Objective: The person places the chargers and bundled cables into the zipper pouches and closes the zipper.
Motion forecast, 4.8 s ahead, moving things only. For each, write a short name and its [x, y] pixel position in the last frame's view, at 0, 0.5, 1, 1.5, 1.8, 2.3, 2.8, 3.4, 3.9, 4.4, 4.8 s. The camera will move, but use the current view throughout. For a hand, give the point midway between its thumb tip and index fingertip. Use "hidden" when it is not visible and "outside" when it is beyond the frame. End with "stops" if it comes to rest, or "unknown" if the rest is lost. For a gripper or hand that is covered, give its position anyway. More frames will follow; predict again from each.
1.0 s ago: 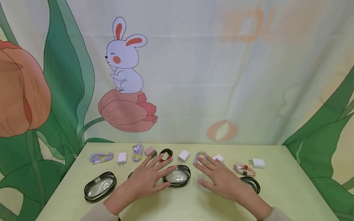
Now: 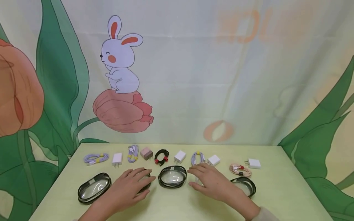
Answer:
left hand: [152, 176] [151, 178] [149, 178] [142, 178] [140, 179] [134, 181] [129, 181] [118, 180] [110, 180] [108, 181] [106, 181]
right hand: [183, 169] [180, 170] [174, 169] [168, 169] [165, 170] [161, 171] [158, 170] [151, 171] [143, 170] [137, 170] [130, 166]

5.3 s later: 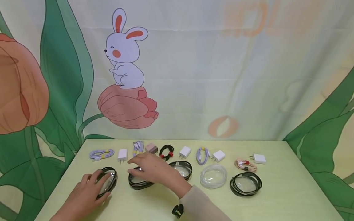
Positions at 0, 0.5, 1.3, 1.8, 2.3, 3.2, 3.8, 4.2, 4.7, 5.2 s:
clear oval pouch with black zipper: [103, 182] [103, 184] [98, 186] [96, 186] [96, 186] [93, 186] [95, 185] stops
left hand: [115, 175] [113, 179] [112, 178] [109, 174] [110, 178] [106, 176] [106, 177] [106, 177] [105, 176] [107, 173]
right hand: [130, 160] [127, 159] [118, 153] [114, 151] [114, 147] [109, 153] [108, 148] [108, 156] [111, 156] [112, 153]

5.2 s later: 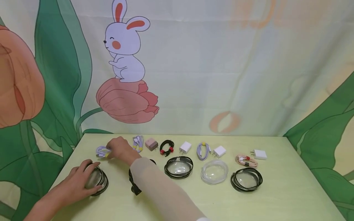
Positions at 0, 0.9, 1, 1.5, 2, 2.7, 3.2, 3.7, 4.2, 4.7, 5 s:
clear oval pouch with black zipper: [96, 180] [99, 179] [99, 179] [100, 178] [100, 178] [103, 177] stops
purple cable bundle with yellow tie: [104, 152] [115, 155] [115, 155] [115, 157] [114, 157] [111, 171] [111, 172] [109, 173] [111, 172] hidden hidden
right hand: [111, 148] [122, 151] [122, 151] [121, 152] [119, 151] [115, 164] [118, 164] [114, 166] stops

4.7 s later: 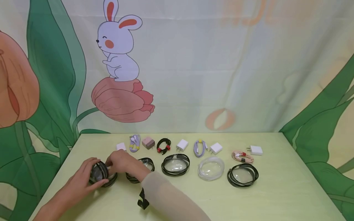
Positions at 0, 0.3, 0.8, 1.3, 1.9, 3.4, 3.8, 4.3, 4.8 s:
white wall charger: [121, 147] [121, 147] [121, 147] [121, 147] hidden [115, 151] [117, 149] [118, 147] [114, 148]
right hand: [111, 164] [111, 165] [111, 168] [112, 168] [114, 147] [117, 147] [119, 145] [120, 143] [116, 144]

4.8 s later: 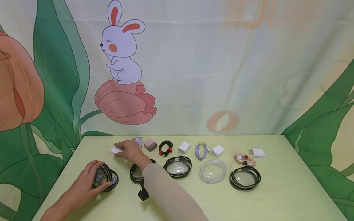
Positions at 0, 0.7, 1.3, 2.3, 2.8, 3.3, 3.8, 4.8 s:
clear oval pouch with black zipper: [105, 177] [105, 177] [104, 177] [106, 178] [109, 176] stops
white wall charger: [117, 150] [112, 155] [110, 161] [109, 173] stops
left hand: [113, 166] [112, 166] [109, 165] [111, 166] [120, 170] [106, 175] [117, 173] [115, 173]
right hand: [118, 145] [113, 150] [111, 156] [112, 161] [122, 149] [126, 151] [124, 159] [123, 160]

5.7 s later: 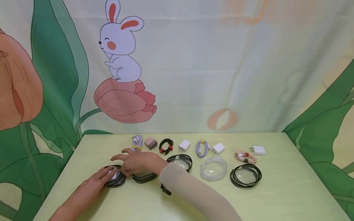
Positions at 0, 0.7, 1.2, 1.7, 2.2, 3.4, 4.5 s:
right hand: [129, 167] [127, 164] [124, 162] [125, 164] [124, 161] [125, 165] [126, 162]

